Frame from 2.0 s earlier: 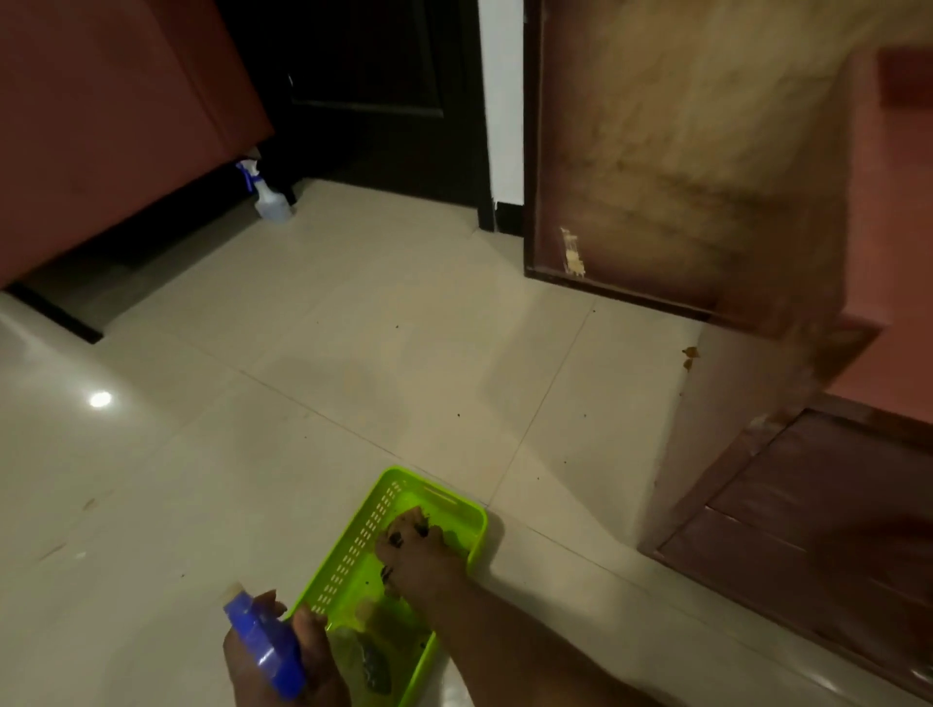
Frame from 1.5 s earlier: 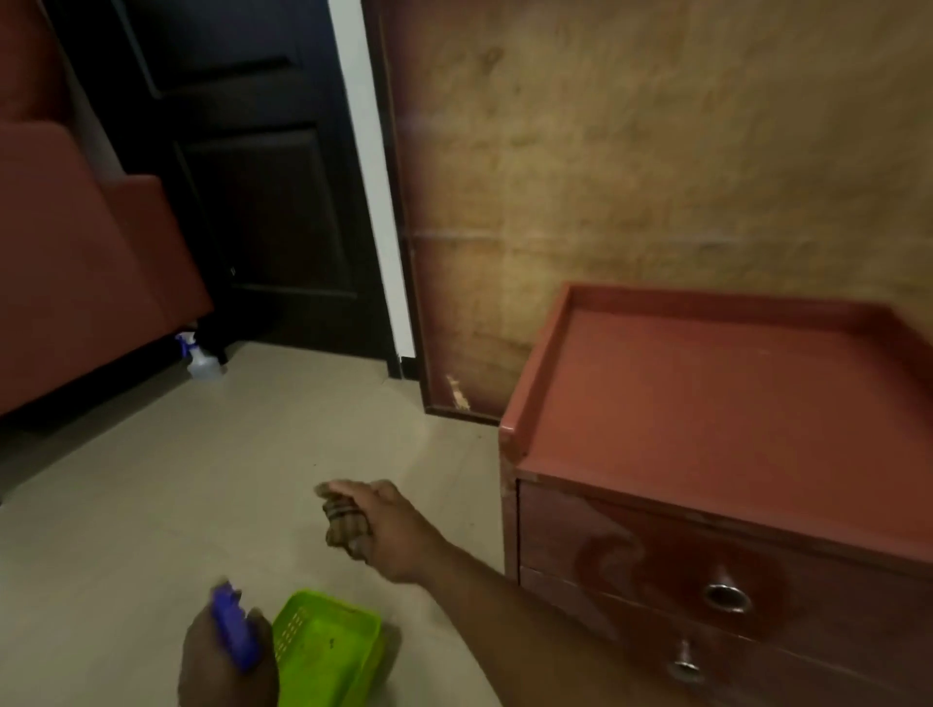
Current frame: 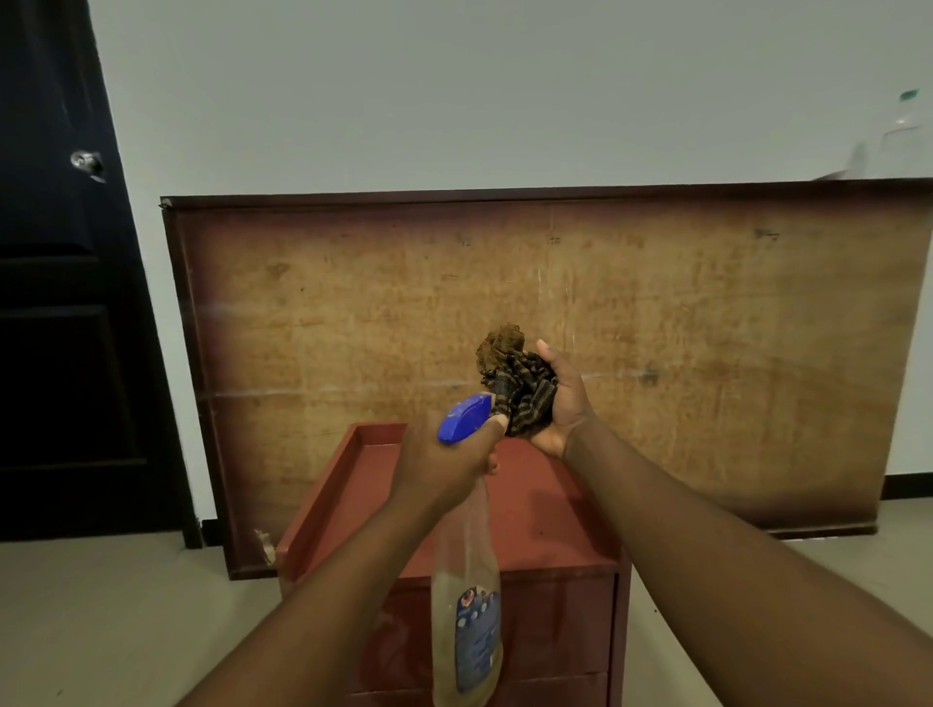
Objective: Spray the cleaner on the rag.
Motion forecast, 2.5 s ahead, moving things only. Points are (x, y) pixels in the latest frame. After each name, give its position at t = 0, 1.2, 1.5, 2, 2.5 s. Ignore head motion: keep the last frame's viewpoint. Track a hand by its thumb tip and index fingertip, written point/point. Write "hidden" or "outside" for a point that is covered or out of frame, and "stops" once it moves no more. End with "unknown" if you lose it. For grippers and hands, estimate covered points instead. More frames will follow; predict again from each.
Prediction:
clear spray bottle with blue trigger head: (466, 561) (457, 537) (455, 541) (441, 539) (300, 558)
brown and black checked rag: (518, 382) (531, 380) (525, 379) (516, 384) (396, 413)
left hand: (502, 418)/(491, 449) (504, 393)/(476, 425) (498, 393)/(475, 421) (483, 398)/(454, 432) (301, 434)/(285, 465)
right hand: (533, 346)/(492, 363) (545, 343)/(505, 356) (540, 343)/(499, 357) (533, 343)/(493, 364) (378, 389)/(379, 392)

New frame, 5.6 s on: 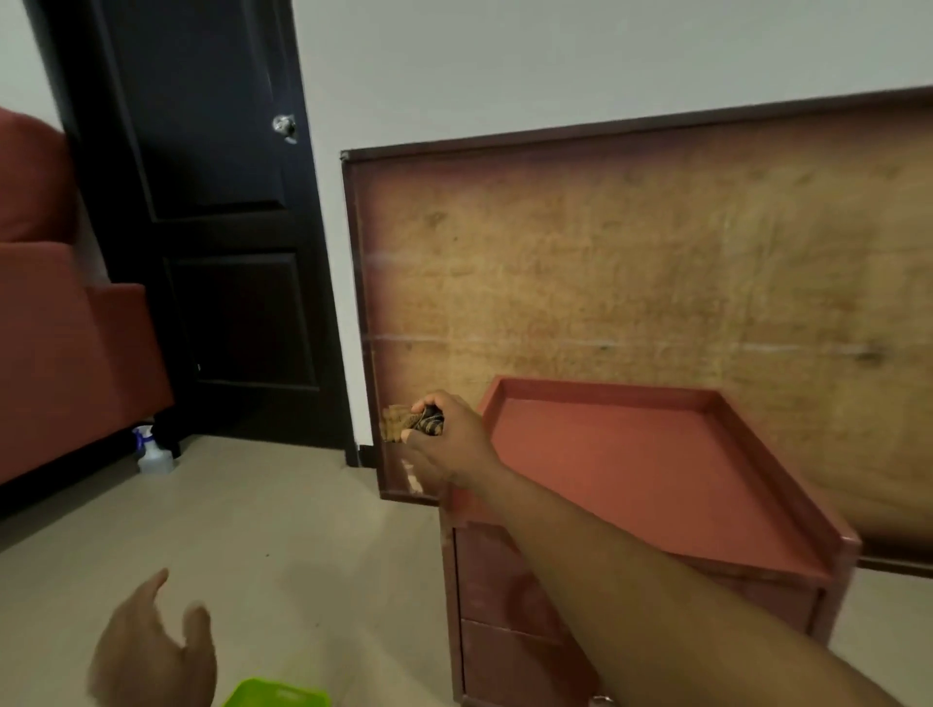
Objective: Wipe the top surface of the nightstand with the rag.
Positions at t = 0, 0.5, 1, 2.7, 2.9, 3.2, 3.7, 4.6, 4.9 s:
brown and black checked rag: (415, 421) (678, 380) (691, 501) (680, 441) (676, 426) (670, 409) (633, 409) (623, 431) (635, 457)
left hand: (191, 603)/(159, 579) (486, 433)/(475, 411) (490, 454)/(464, 424) (495, 457)/(478, 424) (495, 461)/(483, 422) (490, 472)/(476, 427) (479, 495)/(468, 440) (491, 464)/(474, 427) (492, 456)/(482, 435)
right hand: (405, 435)/(414, 416) (668, 394)/(682, 378) (674, 513)/(696, 498) (683, 444)/(692, 435) (689, 428)/(692, 421) (685, 410)/(683, 411) (629, 408)/(630, 413) (624, 437)/(621, 437) (634, 461)/(634, 461)

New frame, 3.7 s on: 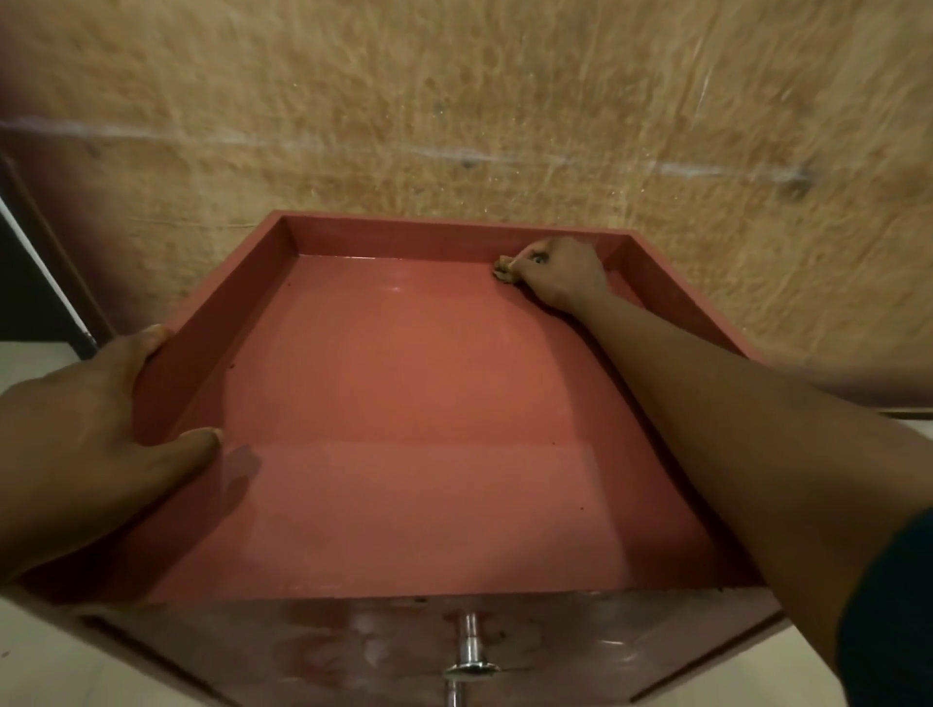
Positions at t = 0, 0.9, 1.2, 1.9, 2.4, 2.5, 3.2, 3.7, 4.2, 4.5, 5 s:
brown and black checked rag: (510, 267) (495, 308) (515, 359) (562, 491) (342, 530) (337, 534) (386, 321) (396, 260) (322, 259) (307, 266) (276, 279)
left hand: (201, 474)/(173, 355) (210, 417)/(171, 328) (197, 405)/(185, 348) (165, 394)/(172, 344) (156, 389)/(162, 335) (158, 395)/(157, 334) (173, 393)/(156, 300) (190, 386)/(147, 283) (198, 389)/(163, 286) (174, 368)/(160, 281) (126, 345)/(177, 329)
right hand: (505, 266)/(506, 274) (496, 318)/(491, 317) (514, 369)/(512, 364) (557, 510)/(550, 477) (323, 551)/(364, 510) (316, 553)/(359, 503) (391, 310)/(403, 309) (405, 255)/(401, 262) (341, 250)/(336, 260) (304, 247)/(301, 252) (281, 282)/(277, 296)

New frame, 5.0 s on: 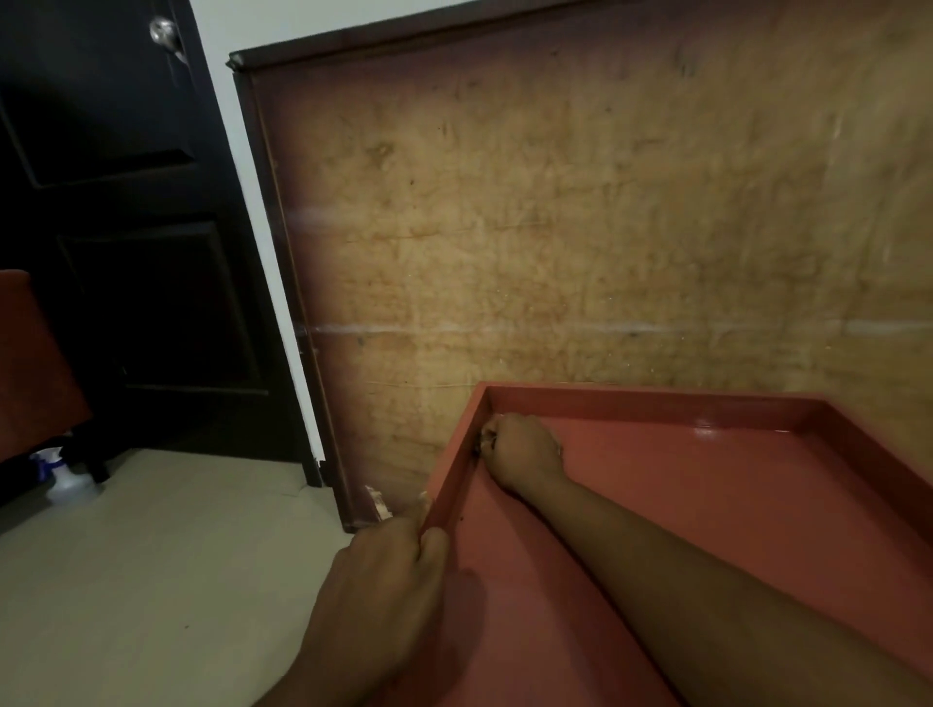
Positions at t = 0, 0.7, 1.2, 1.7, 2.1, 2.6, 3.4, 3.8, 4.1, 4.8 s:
brown and black checked rag: (485, 440) (434, 619) (453, 682) (931, 698) (916, 675) (594, 683) (591, 601) (590, 570) (870, 590) (804, 509)
left hand: (431, 512)/(447, 495) (423, 501)/(427, 564) (435, 519)/(440, 532) (433, 520)/(436, 521) (429, 511)/(438, 526) (419, 502)/(420, 568) (426, 513)/(424, 578) (431, 517)/(434, 569) (440, 522)/(442, 522) (437, 516)/(437, 505)
right hand: (490, 443)/(484, 454) (440, 617)/(446, 605) (488, 688)/(476, 665) outside (930, 690)/(912, 674) (564, 704)/(584, 671) (433, 602)/(439, 564) (614, 574)/(616, 564) (878, 594)/(891, 608) (813, 500)/(822, 498)

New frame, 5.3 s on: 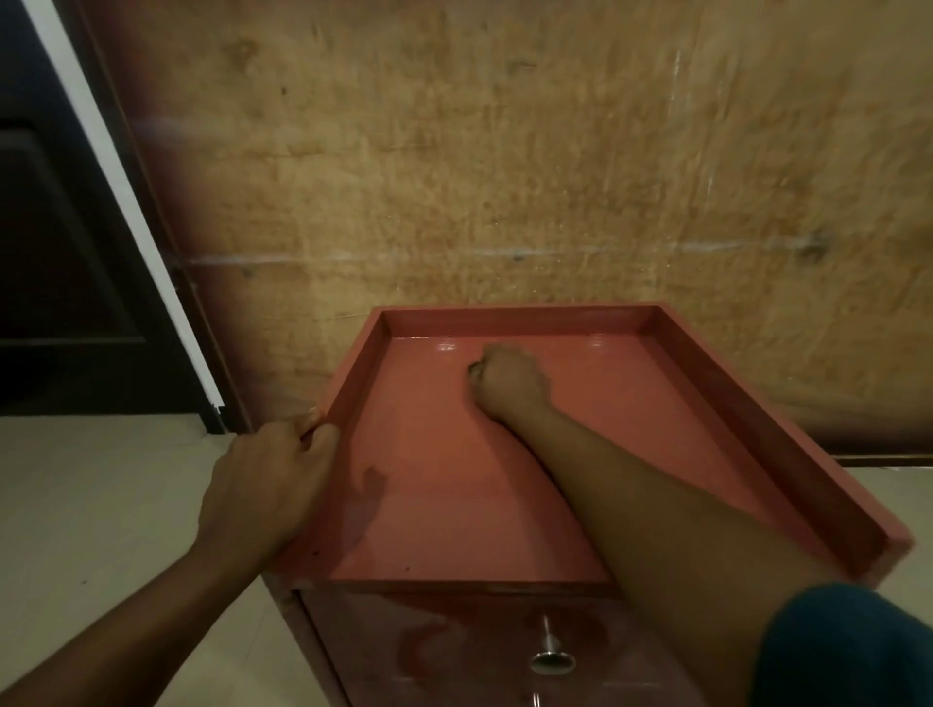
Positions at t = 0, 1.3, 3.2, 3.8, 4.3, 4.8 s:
brown and black checked rag: (474, 372) (401, 338) (835, 501) (695, 346) (644, 293) (465, 299)
left hand: (318, 408)/(332, 412) (339, 422)/(328, 384) (348, 444)/(322, 427) (343, 445)/(331, 416) unknown
right hand: (485, 365)/(488, 369) (417, 336)/(417, 339) (825, 518)/(807, 496) (686, 357)/(680, 351) (642, 294)/(644, 291) (462, 299)/(467, 297)

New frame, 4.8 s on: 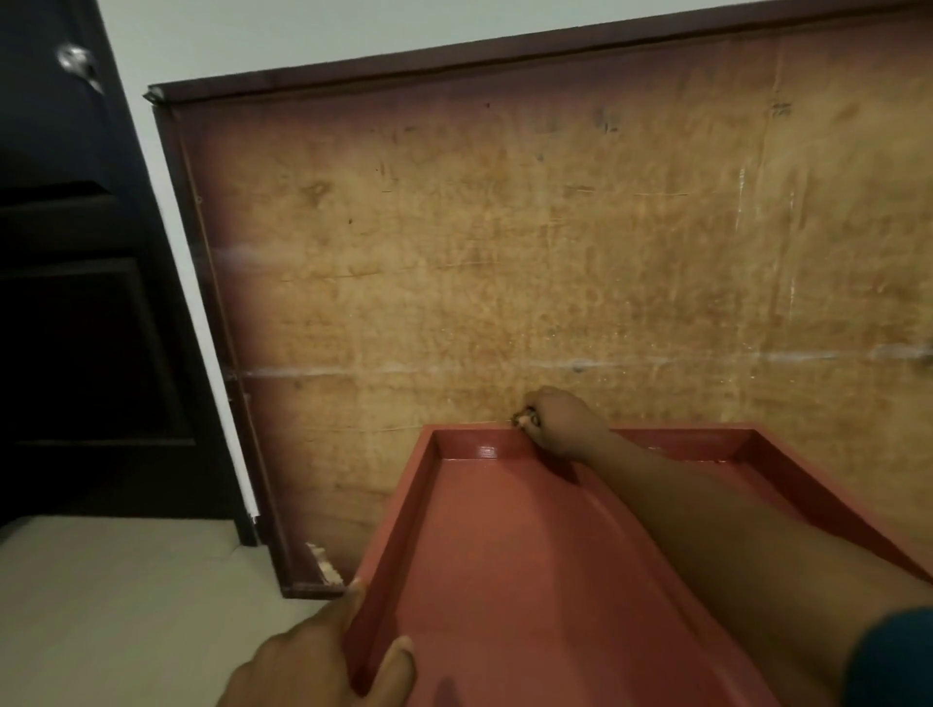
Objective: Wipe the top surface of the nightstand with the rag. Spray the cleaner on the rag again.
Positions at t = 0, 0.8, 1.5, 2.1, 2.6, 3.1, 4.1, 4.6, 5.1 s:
brown and black checked rag: (526, 418) (402, 466) (407, 542) outside hidden hidden outside (685, 597) outside
left hand: (466, 609)/(441, 532) (386, 584)/(372, 554) (270, 677)/(286, 619) outside unknown
right hand: (523, 418)/(527, 415) (403, 466)/(401, 464) outside/(267, 659) outside unknown

